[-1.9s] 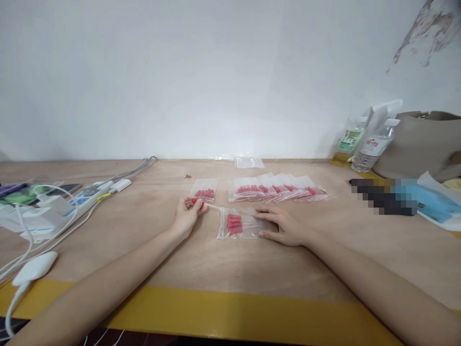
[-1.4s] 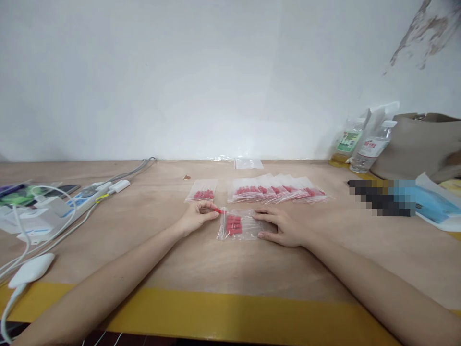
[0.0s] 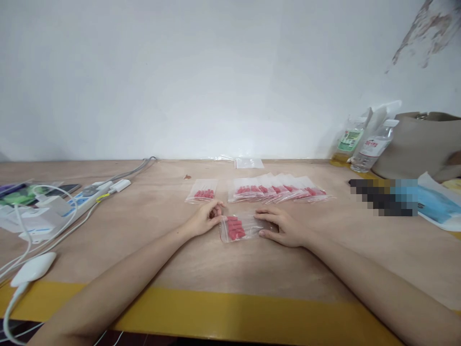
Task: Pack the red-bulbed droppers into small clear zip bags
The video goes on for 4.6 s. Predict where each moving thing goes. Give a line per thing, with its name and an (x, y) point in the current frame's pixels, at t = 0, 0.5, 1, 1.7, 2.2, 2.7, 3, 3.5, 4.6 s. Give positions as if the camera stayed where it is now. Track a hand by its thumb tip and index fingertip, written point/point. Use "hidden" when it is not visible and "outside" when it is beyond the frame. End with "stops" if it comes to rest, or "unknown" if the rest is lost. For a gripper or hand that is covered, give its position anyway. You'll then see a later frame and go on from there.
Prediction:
clear zip bag of red droppers: (241, 227) (238, 230) (239, 232) (230, 214) (230, 206) stops
left hand: (227, 218)/(226, 210) (221, 229)/(222, 226) (230, 257)/(246, 233) (233, 229)/(236, 208) (233, 221)/(237, 210) (223, 214)/(224, 215) (239, 212)/(241, 213) (239, 212)/(238, 214) (209, 194)/(209, 184)
right hand: (262, 234)/(253, 216) (263, 229)/(254, 213) (257, 208)/(248, 195) (253, 215)/(250, 211) (246, 210)/(248, 214) (246, 210)/(248, 211) (243, 211)/(243, 212) (243, 210)/(244, 213) (245, 220)/(239, 206)

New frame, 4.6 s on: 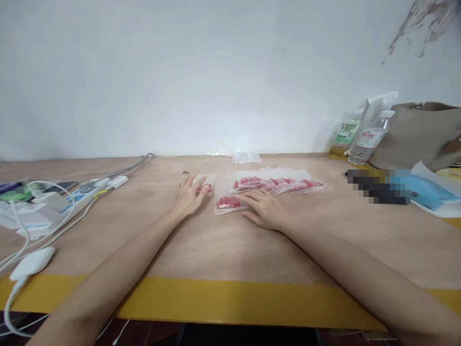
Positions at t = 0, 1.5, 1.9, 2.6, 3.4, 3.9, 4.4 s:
clear zip bag of red droppers: (228, 198) (229, 205) (229, 203) (227, 200) (229, 201) (228, 205) (209, 182)
left hand: (207, 189)/(206, 179) (235, 221)/(231, 203) (234, 221)/(237, 217) (240, 213)/(242, 217) (214, 215)/(217, 217) (211, 201)/(211, 192) (212, 184)/(208, 178)
right hand: (243, 212)/(236, 199) (247, 215)/(245, 217) (244, 212)/(247, 215) (243, 211)/(244, 213) (246, 210)/(247, 213) (245, 211)/(246, 214) (245, 213)/(241, 208)

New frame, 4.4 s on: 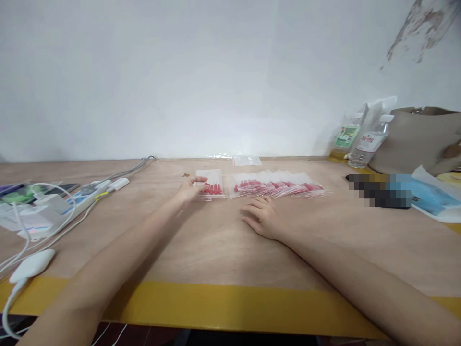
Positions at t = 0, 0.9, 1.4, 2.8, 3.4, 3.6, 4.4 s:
clear zip bag of red droppers: (210, 185) (184, 188) stops
clear zip bag of red droppers: (243, 185) (243, 185) (245, 187) (225, 191) stops
left hand: (213, 187)/(208, 181) (225, 197)/(226, 187) (246, 201)/(252, 194) (223, 204)/(221, 208) (232, 202)/(232, 204) (232, 202)/(231, 203) (207, 202)/(205, 204)
right hand: (245, 217)/(241, 211) (261, 188)/(257, 186) (262, 185)/(259, 185) (242, 198)/(242, 204) (236, 200)/(236, 202) (237, 199)/(237, 202) (246, 198)/(247, 201)

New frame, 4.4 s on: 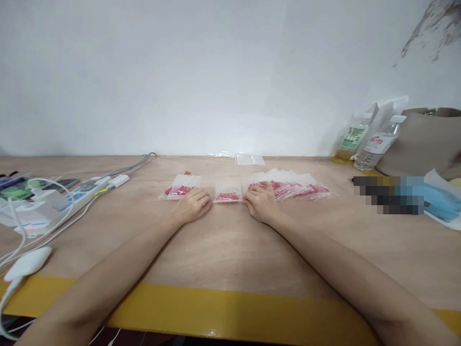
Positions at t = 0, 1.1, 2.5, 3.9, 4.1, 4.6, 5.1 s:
clear zip bag of red droppers: (228, 191) (193, 186) (194, 186) (194, 186) (194, 186) (194, 186) hidden
clear zip bag of red droppers: hidden (245, 186) (234, 190) (234, 190) (234, 191) (234, 191) (201, 185)
left hand: (208, 201)/(206, 203) (195, 192)/(200, 188) (231, 204)/(231, 201) (226, 201)/(224, 201) (221, 201)/(217, 203) (231, 200)/(235, 196) (200, 193)/(203, 184)
right hand: (248, 198)/(249, 201) (242, 203)/(239, 195) (251, 196)/(250, 200) (250, 196)/(251, 199) (250, 197)/(251, 200) (249, 203)/(248, 195) (250, 204)/(249, 189)

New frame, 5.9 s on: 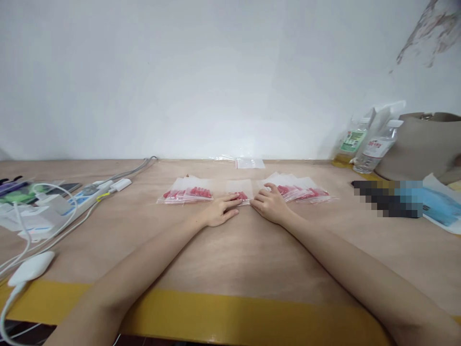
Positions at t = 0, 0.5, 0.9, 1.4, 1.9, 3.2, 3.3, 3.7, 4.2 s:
clear zip bag of red droppers: (240, 192) (237, 193) (235, 195) (235, 194) (235, 196) (207, 189) stops
clear zip bag of red droppers: hidden hidden hidden hidden (270, 189) (271, 193) (265, 195) (241, 207) (244, 207)
left hand: (237, 212)/(244, 200) (238, 210)/(244, 203) (238, 208)/(243, 205) (243, 207)/(243, 209) (235, 207)/(235, 207) (208, 194)/(216, 192) (213, 203)/(218, 193) (235, 231)/(244, 215) (236, 228)/(244, 215)
right hand: (254, 200)/(253, 205) (253, 202)/(252, 205) (251, 206)/(249, 208) (248, 207)/(246, 210) (252, 207)/(251, 211) (267, 209)/(263, 198) (260, 214)/(255, 201) (254, 229)/(244, 212) (261, 218)/(262, 224)

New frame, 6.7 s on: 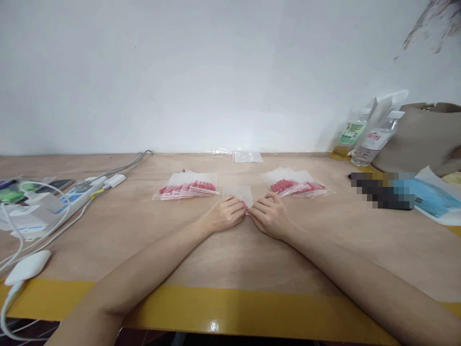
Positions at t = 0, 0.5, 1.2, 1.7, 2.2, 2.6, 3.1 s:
clear zip bag of red droppers: (238, 201) (240, 201) (240, 201) (240, 201) (243, 201) (242, 202) (217, 184)
left hand: (246, 213)/(245, 214) (243, 216)/(243, 214) (245, 213)/(244, 214) (245, 213)/(246, 214) (230, 215)/(230, 215) (235, 215)/(239, 204) (213, 188)/(218, 186)
right hand: (251, 211)/(251, 214) (249, 213)/(252, 216) (251, 210)/(253, 214) (251, 211)/(251, 215) (259, 210)/(258, 214) (257, 211)/(257, 215) (273, 198)/(275, 190)

